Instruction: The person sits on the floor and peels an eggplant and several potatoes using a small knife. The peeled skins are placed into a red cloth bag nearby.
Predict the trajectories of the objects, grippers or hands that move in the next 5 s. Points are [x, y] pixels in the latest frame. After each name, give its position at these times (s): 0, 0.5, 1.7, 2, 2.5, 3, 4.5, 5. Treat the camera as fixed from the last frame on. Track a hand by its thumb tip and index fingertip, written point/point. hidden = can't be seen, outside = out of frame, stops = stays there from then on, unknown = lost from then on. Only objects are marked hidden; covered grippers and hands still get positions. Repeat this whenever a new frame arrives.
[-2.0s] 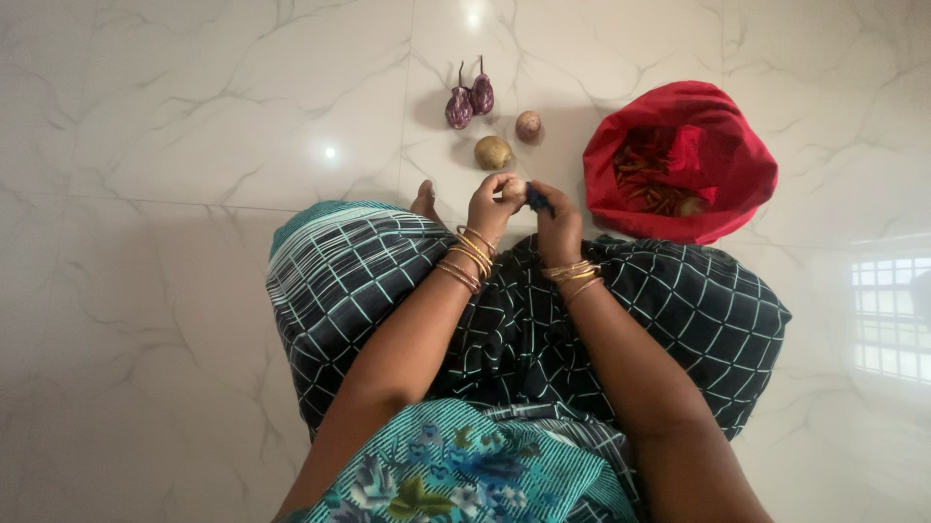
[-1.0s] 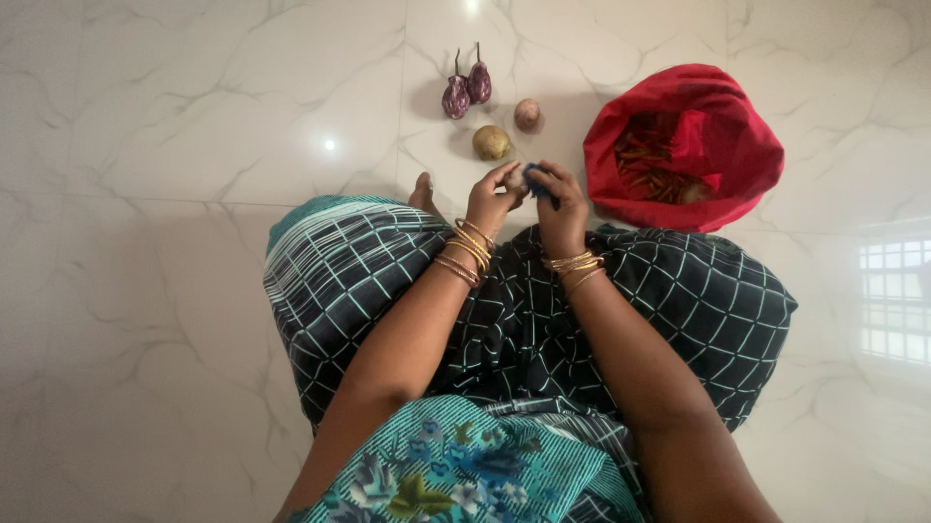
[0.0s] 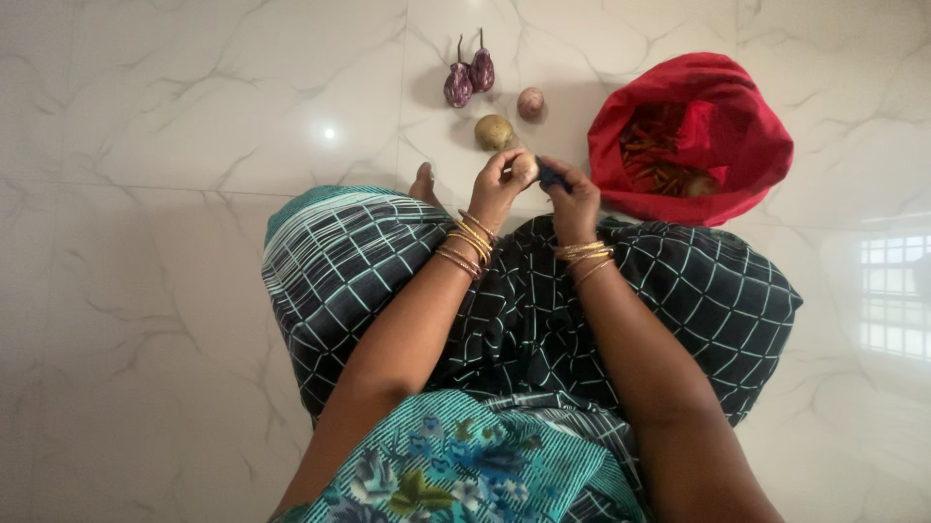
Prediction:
small dark blue cloth: [551, 176] [548, 180] [540, 182] [540, 183] [531, 179] [536, 180] [542, 180] [546, 175]
right hand: [546, 184]/[544, 159] [546, 184]/[543, 162] [551, 190]/[537, 170] [550, 191]/[537, 169] [545, 193]/[530, 172] [543, 191]/[530, 168] [545, 188]/[536, 165] [546, 182]/[541, 158]

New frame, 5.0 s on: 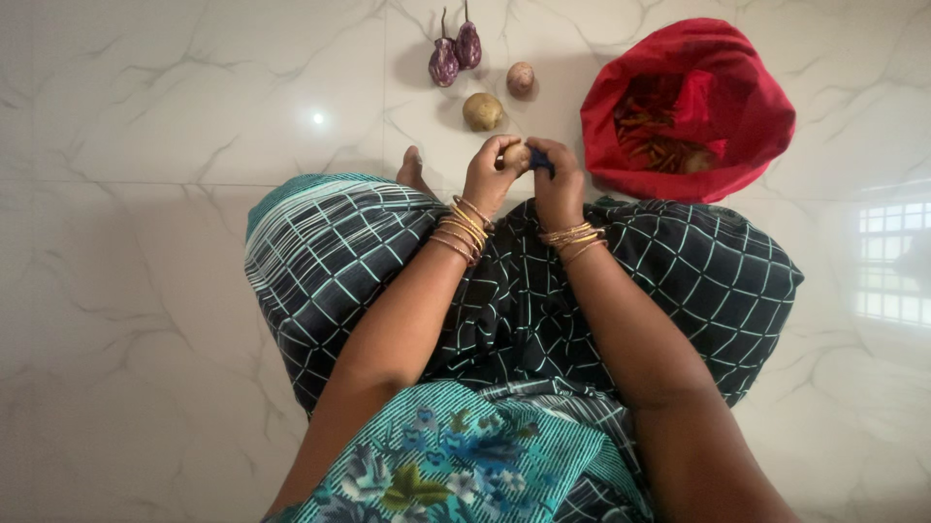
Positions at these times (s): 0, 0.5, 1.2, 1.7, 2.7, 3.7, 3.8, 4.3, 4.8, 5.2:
left hand: [528, 161]/[518, 141] [525, 154]/[518, 135] [510, 140]/[518, 137] [510, 141]/[510, 135] [509, 139]/[508, 126] [511, 140]/[511, 130] [513, 143]/[510, 128] [507, 139]/[503, 131] [488, 133]/[502, 143] [493, 134]/[509, 174]
right hand: [540, 166]/[534, 141] [543, 164]/[540, 139] [540, 165]/[536, 142] [543, 168]/[532, 146] [533, 171]/[519, 150] [537, 168]/[533, 148] [536, 170]/[529, 152] [533, 169]/[527, 151] [528, 174]/[519, 158] [533, 168]/[531, 150]

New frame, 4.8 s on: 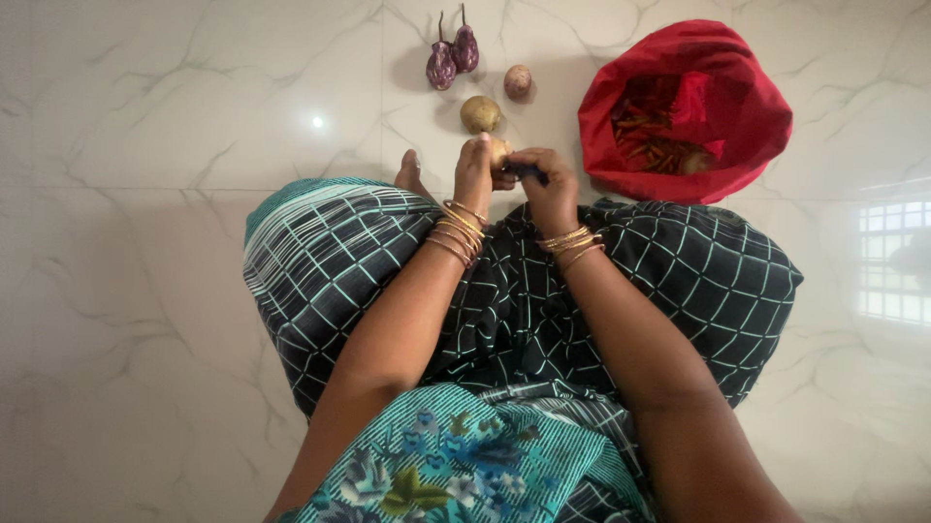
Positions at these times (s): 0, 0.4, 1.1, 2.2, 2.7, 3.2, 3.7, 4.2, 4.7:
small round pale potato: [498, 153] [509, 166] hidden [519, 153] [520, 146] [526, 172] [518, 163] [509, 154] [530, 162]
small dark blue cloth: [525, 171] [538, 167] [503, 163] [550, 159] [546, 167] [547, 163] [517, 159] [537, 165] [567, 143]
left hand: [484, 135]/[499, 145] [489, 136]/[506, 176] [484, 139]/[498, 173] [530, 166]/[517, 136] [517, 155]/[520, 132] [531, 176]/[532, 159] [513, 164]/[511, 140] [523, 167]/[506, 139] [539, 173]/[522, 149]
right hand: [525, 176]/[515, 160] [530, 170]/[528, 152] [516, 187]/[498, 179] [546, 163]/[550, 146] [541, 169]/[542, 152] [547, 172]/[544, 153] [529, 176]/[517, 164] [536, 166]/[536, 156] [564, 150]/[573, 126]

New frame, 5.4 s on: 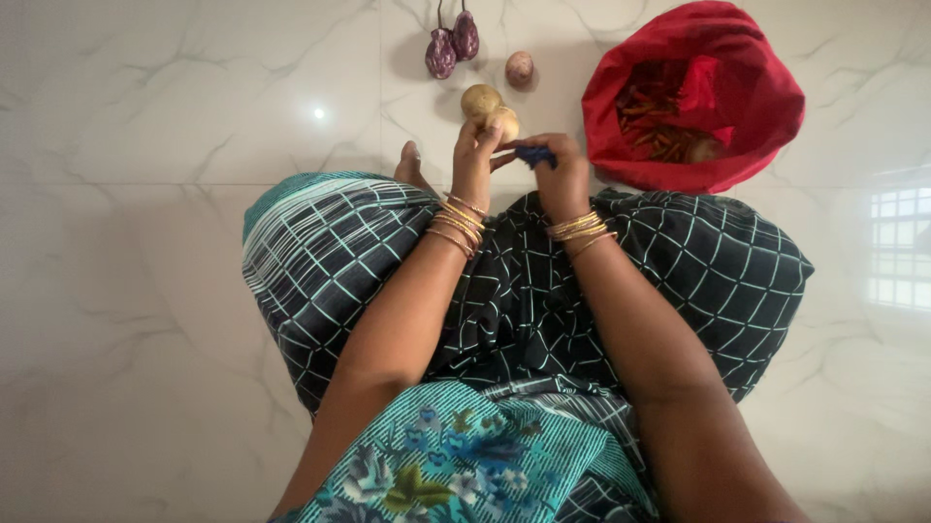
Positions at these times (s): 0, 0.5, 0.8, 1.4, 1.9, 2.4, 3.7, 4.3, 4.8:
small round pale potato: [502, 123] [497, 129] [541, 141] [533, 148] [520, 147] stops
small dark blue cloth: [535, 154] [630, 111] [577, 139] [563, 145] [552, 149] [548, 149] [554, 143] [549, 146] [550, 152]
left hand: [495, 124]/[498, 119] [491, 127]/[487, 122] [539, 138]/[545, 133] [536, 159]/[535, 131] [530, 151]/[527, 131] [523, 146]/[523, 130] [530, 151]/[518, 129] [519, 139]/[516, 122] [527, 152]/[518, 129]
right hand: [544, 163]/[532, 145] [631, 118]/[645, 99] [579, 145]/[580, 125] [560, 151]/[557, 134] [552, 156]/[548, 139] [551, 158]/[543, 143] [551, 150]/[546, 130] [548, 155]/[541, 136] [547, 159]/[542, 139]

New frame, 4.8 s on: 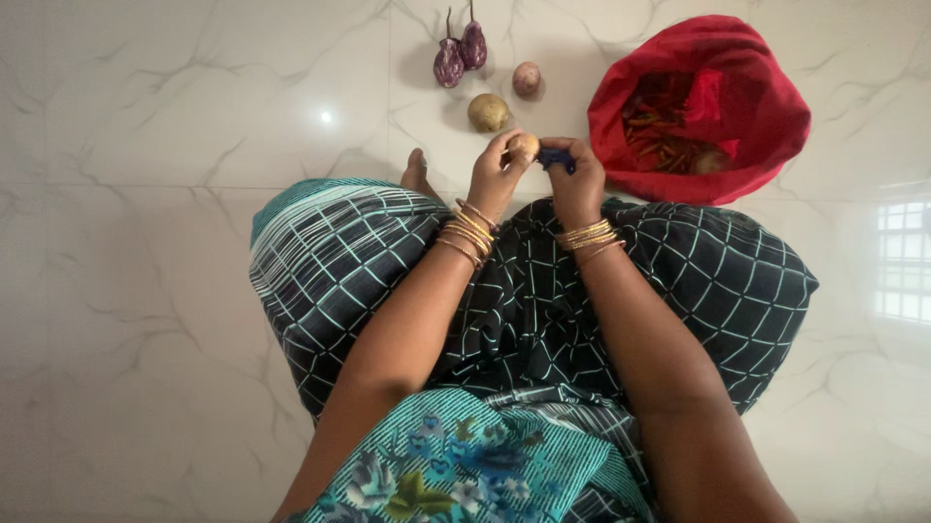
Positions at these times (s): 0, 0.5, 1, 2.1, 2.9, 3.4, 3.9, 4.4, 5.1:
small round pale potato: [524, 147] [530, 146] [537, 150] [554, 148] [546, 83] [544, 91] stops
small dark blue cloth: [556, 157] [559, 156] [563, 153] [575, 151] [570, 85] [630, 85] hidden hidden hidden
large oval brown potato: [708, 161] [708, 161] [708, 161] [708, 161] [708, 161] [708, 161] hidden hidden [607, 150]
left hand: [533, 156]/[525, 133] [541, 162]/[529, 127] [545, 168]/[529, 119] [545, 173]/[540, 134] [571, 180]/[552, 136] [561, 181]/[542, 147] [558, 180]/[538, 146] [555, 183]/[536, 149] [543, 147]/[544, 144]
right hand: [552, 163]/[548, 144] [554, 160]/[548, 141] [554, 158]/[548, 138] [549, 150]/[553, 135] [551, 96]/[563, 72] [635, 90]/[619, 79] [726, 158]/[720, 154] [721, 157]/[728, 140] [599, 178]/[621, 129]

